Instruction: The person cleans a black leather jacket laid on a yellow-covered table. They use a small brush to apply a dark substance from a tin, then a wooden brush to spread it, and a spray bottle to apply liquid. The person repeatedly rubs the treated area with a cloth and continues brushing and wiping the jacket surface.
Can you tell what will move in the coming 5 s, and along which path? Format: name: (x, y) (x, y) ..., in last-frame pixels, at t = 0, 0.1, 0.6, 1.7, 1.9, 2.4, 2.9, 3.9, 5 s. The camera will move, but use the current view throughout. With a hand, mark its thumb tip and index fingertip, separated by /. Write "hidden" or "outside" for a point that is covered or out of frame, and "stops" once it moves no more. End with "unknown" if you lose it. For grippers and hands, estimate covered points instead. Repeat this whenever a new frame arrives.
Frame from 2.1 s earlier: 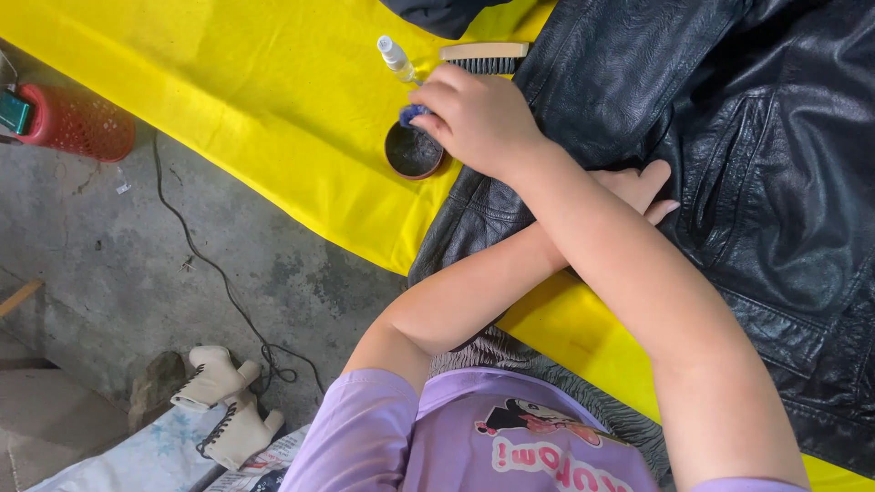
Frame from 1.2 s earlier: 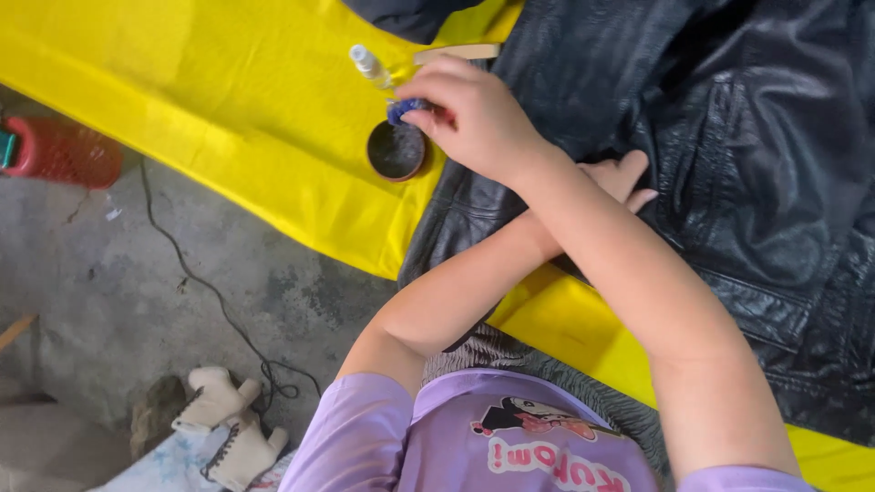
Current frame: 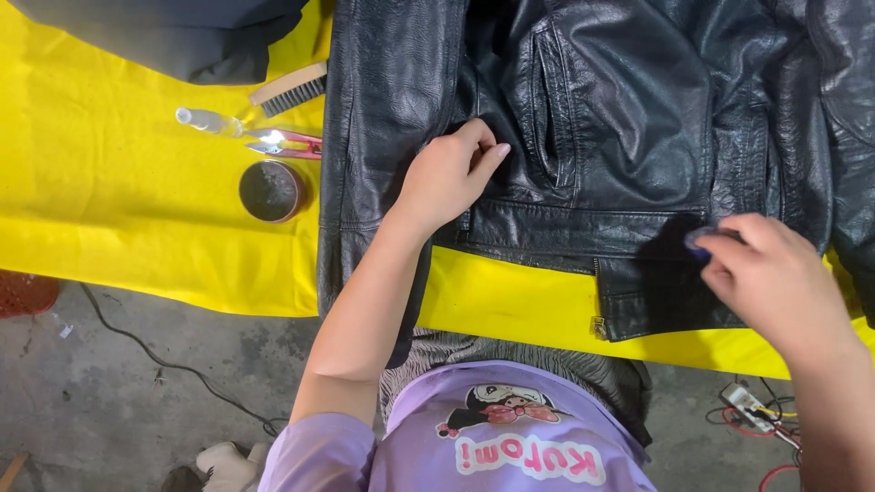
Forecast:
small blue polish applicator brush: (700, 243) (706, 242) (495, 234) (554, 216) (670, 219) (708, 213) (696, 229) (583, 237) (698, 235)
right hand: (712, 260)/(694, 239) (725, 254)/(705, 236) (510, 256)/(504, 250) (565, 240)/(557, 230) (680, 241)/(669, 221) (717, 233)/(713, 209) (708, 244)/(703, 223) (575, 242)/(585, 228) (690, 240)/(699, 228)

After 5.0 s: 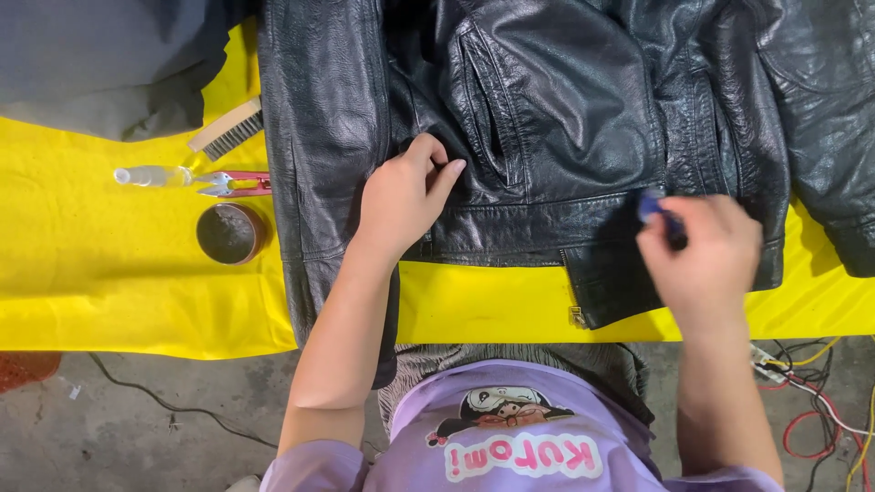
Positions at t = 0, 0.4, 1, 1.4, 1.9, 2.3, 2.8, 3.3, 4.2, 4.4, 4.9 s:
small blue polish applicator brush: (656, 212) (443, 258) (673, 231) (428, 255) (672, 212) (481, 260) (265, 291) (210, 239) (215, 261) stops
wooden brush with black bristles: (227, 128) (227, 128) (227, 128) (227, 128) (227, 128) (227, 128) (227, 128) (227, 128) (180, 117) (254, 100) (436, 227)
left hand: (458, 166)/(439, 169) (456, 169)/(441, 166) (456, 169)/(441, 165) (458, 169)/(442, 166) (458, 167)/(443, 164) (452, 170)/(435, 165) (451, 168)/(435, 167) (450, 166)/(437, 166) (423, 169)/(419, 167) (429, 174)/(430, 171) (429, 160)/(429, 172)
right hand: (650, 218)/(656, 205) (447, 256)/(445, 248) (653, 230)/(653, 223) (450, 258)/(443, 252) (661, 210)/(661, 206) (481, 257)/(478, 245) (267, 291)/(247, 274) (212, 248)/(197, 224) (207, 138)/(186, 109) (267, 148)/(270, 97) (434, 244)/(412, 237)

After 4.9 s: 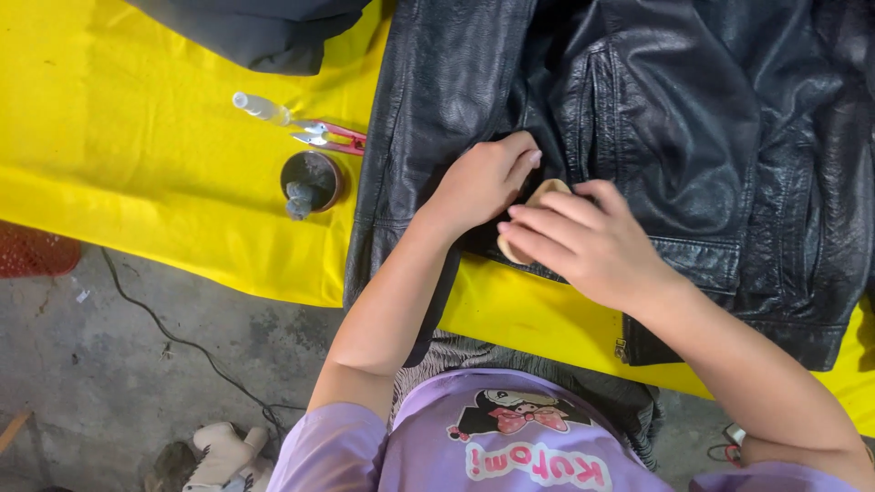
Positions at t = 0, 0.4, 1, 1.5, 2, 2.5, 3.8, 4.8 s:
wooden brush with black bristles: (533, 221) (514, 227) (526, 229) (662, 267) (652, 259) (585, 255) (752, 267) (753, 279)
right hand: (525, 237)/(507, 225) (516, 266)/(515, 231) (493, 259)/(515, 189) (622, 295)/(646, 244) (589, 293)/(650, 228) (538, 276)/(573, 225) (673, 261)/(779, 227) (693, 271)/(795, 236)

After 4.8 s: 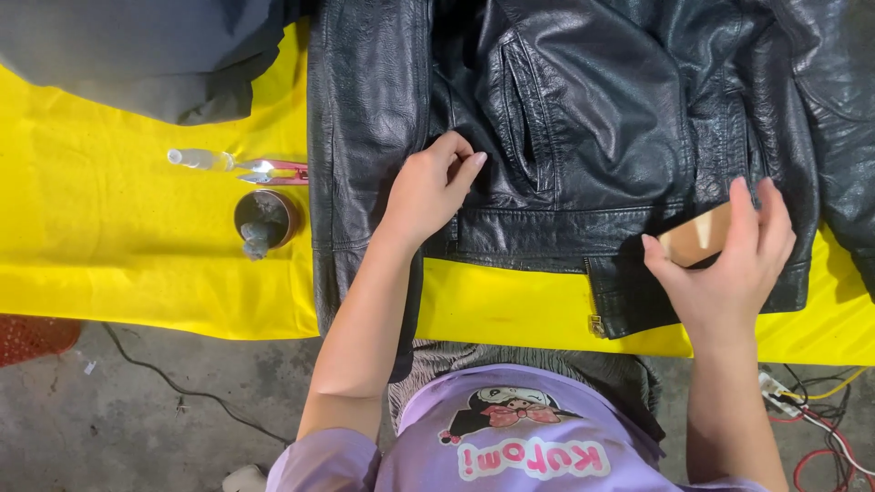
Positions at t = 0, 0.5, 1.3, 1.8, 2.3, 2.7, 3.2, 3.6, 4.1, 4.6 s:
wooden brush with black bristles: (700, 235) (611, 238) (568, 245) (647, 229) (518, 179) (240, 127) (260, 158) stops
small clear spray bottle: (200, 160) (200, 160) (200, 160) (200, 160) (200, 160) (200, 160) (200, 160) (196, 152) (392, 106) (544, 205)
left hand: (481, 159)/(470, 168) (482, 158)/(468, 168) (466, 147)/(473, 154) (475, 155)/(468, 162) (475, 159)/(463, 155) (464, 154)/(457, 139) (483, 146)/(469, 145) (482, 152)/(465, 152) (485, 161)/(468, 154) (484, 159)/(469, 157)
right hand: (644, 238)/(727, 187) (556, 245)/(626, 196) (536, 267)/(556, 205) (610, 247)/(683, 177) (473, 234)/(506, 121) (264, 173)/(164, 134) (206, 160)/(147, 131) (193, 154)/(168, 137) (382, 113)/(365, 71) (551, 205)/(528, 181)

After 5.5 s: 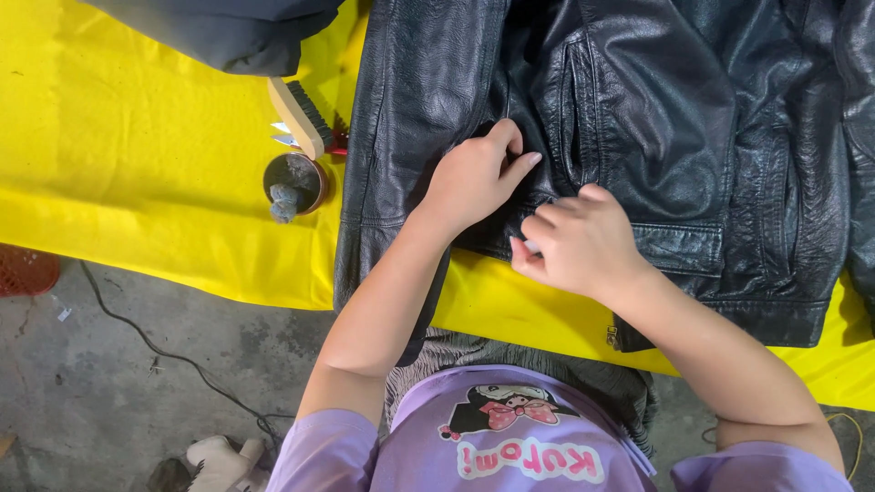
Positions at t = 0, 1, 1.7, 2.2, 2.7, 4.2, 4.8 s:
small clear spray bottle: (533, 246) (533, 229) (573, 236) (598, 262) (619, 257) (724, 261) (699, 277)
right hand: (518, 240)/(544, 240) (534, 227)/(554, 232) (569, 231)/(593, 241) (584, 255)/(607, 262) (607, 244)/(628, 257) (710, 237)/(720, 262) (689, 258)/(706, 288)

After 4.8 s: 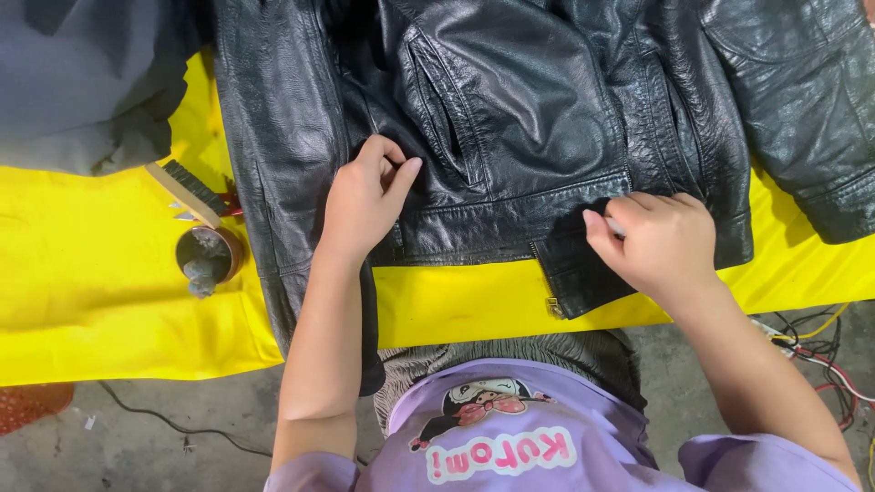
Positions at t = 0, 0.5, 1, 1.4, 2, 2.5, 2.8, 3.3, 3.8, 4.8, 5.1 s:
small clear spray bottle: (615, 225) (504, 258) (609, 204) (600, 201) (595, 202) (591, 203) (589, 203) hidden hidden (187, 182) (181, 139)
left hand: (412, 164)/(399, 166) (412, 164)/(401, 163) (413, 165)/(400, 166) (414, 166)/(397, 170) (411, 168)/(397, 166) (412, 168)/(396, 167) (412, 168)/(393, 170) (412, 170)/(398, 166) (412, 168)/(395, 172) (399, 171)/(401, 174) (393, 165)/(393, 166)
right hand: (599, 211)/(623, 235) (496, 250)/(522, 261) (588, 202)/(613, 217) (590, 194)/(605, 212) (395, 256)/(418, 256) (555, 191)/(580, 205) (580, 195)/(603, 216) (397, 239)/(419, 239) (570, 214)/(585, 227) (158, 191)/(178, 169) (172, 162)/(185, 137)

